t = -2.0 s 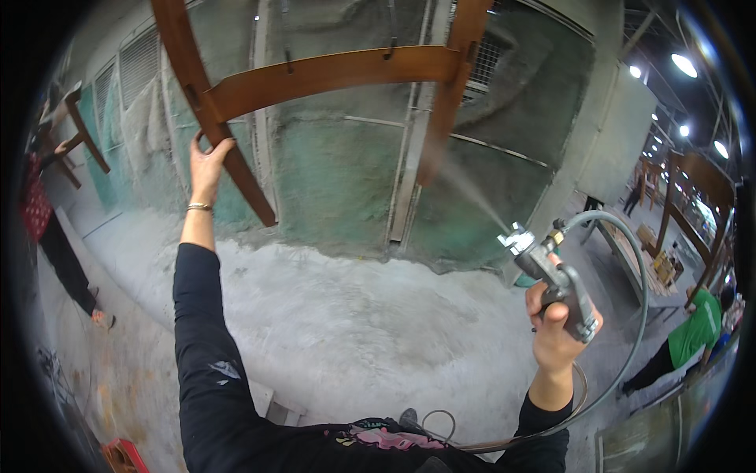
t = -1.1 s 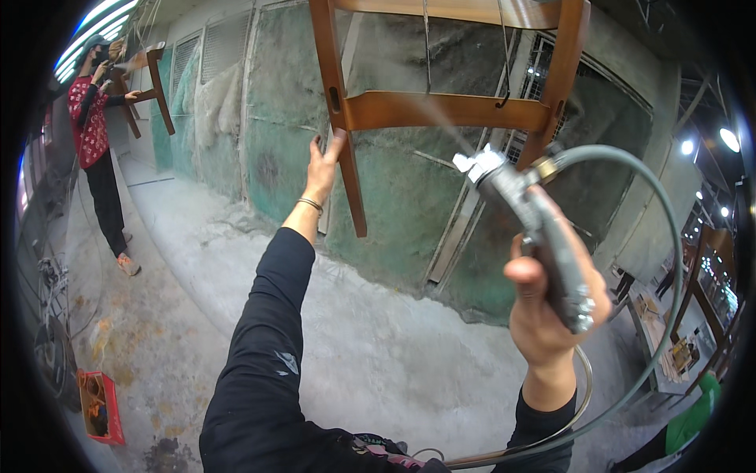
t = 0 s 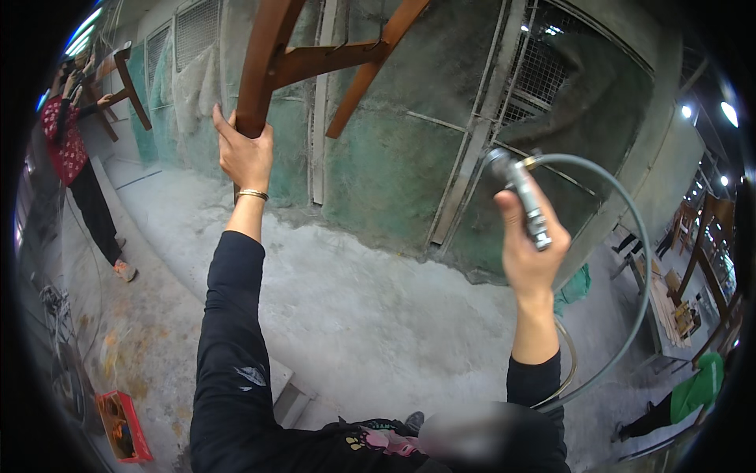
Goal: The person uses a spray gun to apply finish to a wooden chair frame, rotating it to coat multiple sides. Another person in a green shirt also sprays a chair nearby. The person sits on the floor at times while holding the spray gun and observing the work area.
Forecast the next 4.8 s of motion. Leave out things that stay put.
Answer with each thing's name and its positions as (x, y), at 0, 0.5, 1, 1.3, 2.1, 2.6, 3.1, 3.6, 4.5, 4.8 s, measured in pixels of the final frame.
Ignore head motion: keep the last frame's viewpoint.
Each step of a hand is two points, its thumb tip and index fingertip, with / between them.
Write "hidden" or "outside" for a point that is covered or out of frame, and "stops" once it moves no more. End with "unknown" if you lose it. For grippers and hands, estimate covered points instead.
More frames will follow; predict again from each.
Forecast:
metal spray gun with hoses: (522, 195) (502, 350) (477, 407) (465, 412) (528, 468) outside outside outside outside outside
brown wooden chair frame: (325, 57) (274, 106) (242, 103) (498, 125) hidden hidden hidden hidden hidden hidden
left hand: (264, 123)/(216, 105) (266, 216)/(218, 190) (222, 261)/(224, 249) (253, 276)/(266, 258) (454, 382)/(453, 384) (511, 422)/(497, 439) (473, 423)/(473, 427) (454, 451)/(453, 451) outside unknown
right hand: (499, 197)/(520, 168) (487, 360)/(495, 347) (484, 400)/(475, 410) (467, 409)/(456, 416) (530, 472)/outside outside outside outside outside outside

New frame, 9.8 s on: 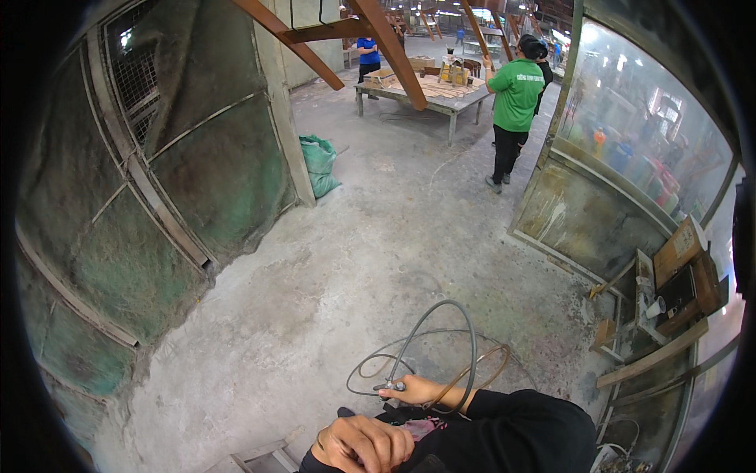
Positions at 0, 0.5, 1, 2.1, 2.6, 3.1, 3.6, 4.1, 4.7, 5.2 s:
metal spray gun with hoses: (391, 388) (396, 388) (393, 394) (391, 381) (402, 377) (407, 379) (413, 388) (417, 388) (413, 389) (402, 388)
left hand: (357, 472)/outside (389, 393)/(397, 391) (364, 426)/(363, 422) (351, 422)/(340, 421) (338, 414)/(328, 417) (349, 420)/(329, 420) (369, 430)/(354, 434) (348, 416)/(339, 423) (324, 417)/(338, 420) (318, 444)/(337, 442)
right hand: (381, 393)/(391, 396) (384, 394)/(394, 395) (384, 397)/(407, 400) (389, 371)/(396, 384) (400, 369)/(411, 378) (400, 375)/(415, 390) (405, 386)/(417, 397) stops

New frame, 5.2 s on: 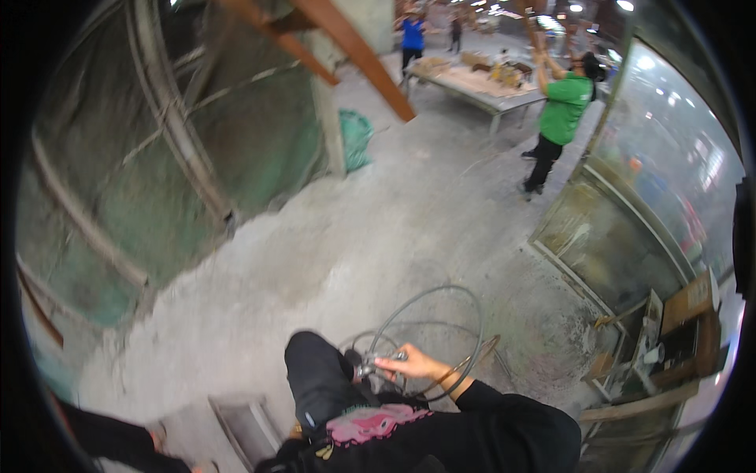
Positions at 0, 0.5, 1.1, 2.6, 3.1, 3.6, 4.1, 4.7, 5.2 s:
metal spray gun with hoses: (373, 363) (389, 368) (385, 366) (198, 457) (232, 458) (236, 463) (188, 433) (394, 328) (375, 331)
left hand: (290, 402)/(308, 405) (278, 406)/(297, 408) (269, 380)/(289, 382) (236, 439)/(229, 459) (233, 429)/(229, 449) (236, 433)/(233, 456) (245, 442)/(242, 469) outside (287, 396)/(289, 388)
right hand: (377, 362)/(388, 376) (391, 362)/(400, 377) (384, 363)/(395, 378) (204, 448)/(192, 454) (227, 448)/(230, 463) (231, 453)/(232, 465) (198, 423)/(184, 432) (389, 332)/(394, 334) (372, 332)/(375, 331)

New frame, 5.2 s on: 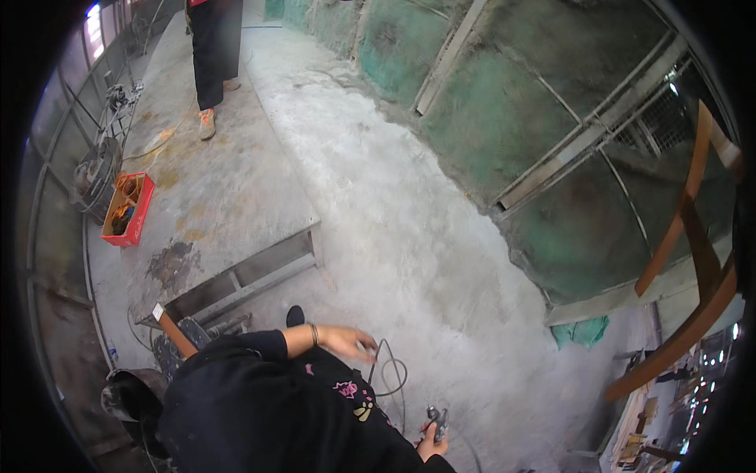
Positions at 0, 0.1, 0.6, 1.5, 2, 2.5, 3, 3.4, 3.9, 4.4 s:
metal spray gun with hoses: (435, 423) (431, 420) (408, 309) (423, 278) (363, 215) (324, 157) (303, 156) (300, 154) (297, 152) (264, 161)
left hand: (372, 360)/(374, 350) (362, 372)/(377, 371) (292, 322)/(314, 326) (268, 324)/(292, 323) (272, 318)/(282, 308) (249, 297)/(260, 288) (296, 167)/(305, 173) (297, 174)/(309, 184) (295, 174)/(308, 182) (237, 275)/(241, 283)
right hand: (435, 423)/(433, 422) (430, 414)/(428, 414) (402, 310)/(402, 312) (414, 284)/(427, 274) (357, 220)/(373, 204) (320, 165)/(330, 155) (299, 163)/(310, 154) (296, 163)/(306, 153) (294, 160)/(301, 149) (262, 170)/(267, 154)

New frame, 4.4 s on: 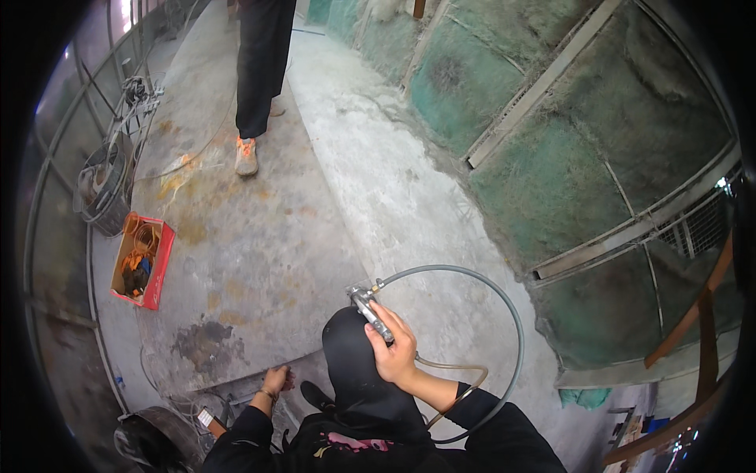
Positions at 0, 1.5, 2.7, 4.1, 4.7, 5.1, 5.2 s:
metal spray gun with hoses: (370, 312) (418, 319) (422, 315) (425, 316) (478, 342) (494, 439) (489, 448)
left hand: (288, 366)/(293, 375) (284, 397)/(287, 401) (289, 397)/(292, 400) (289, 397)/(292, 400) (284, 395)/(286, 398) (285, 395)/(285, 398) (287, 388)/(289, 391)
right hand: (369, 327)/(374, 303) (406, 318)/(417, 333) (409, 318)/(426, 321) (412, 317)/(430, 324) (471, 340)/(476, 353) (485, 443)/(498, 433) (481, 452)/(488, 445)

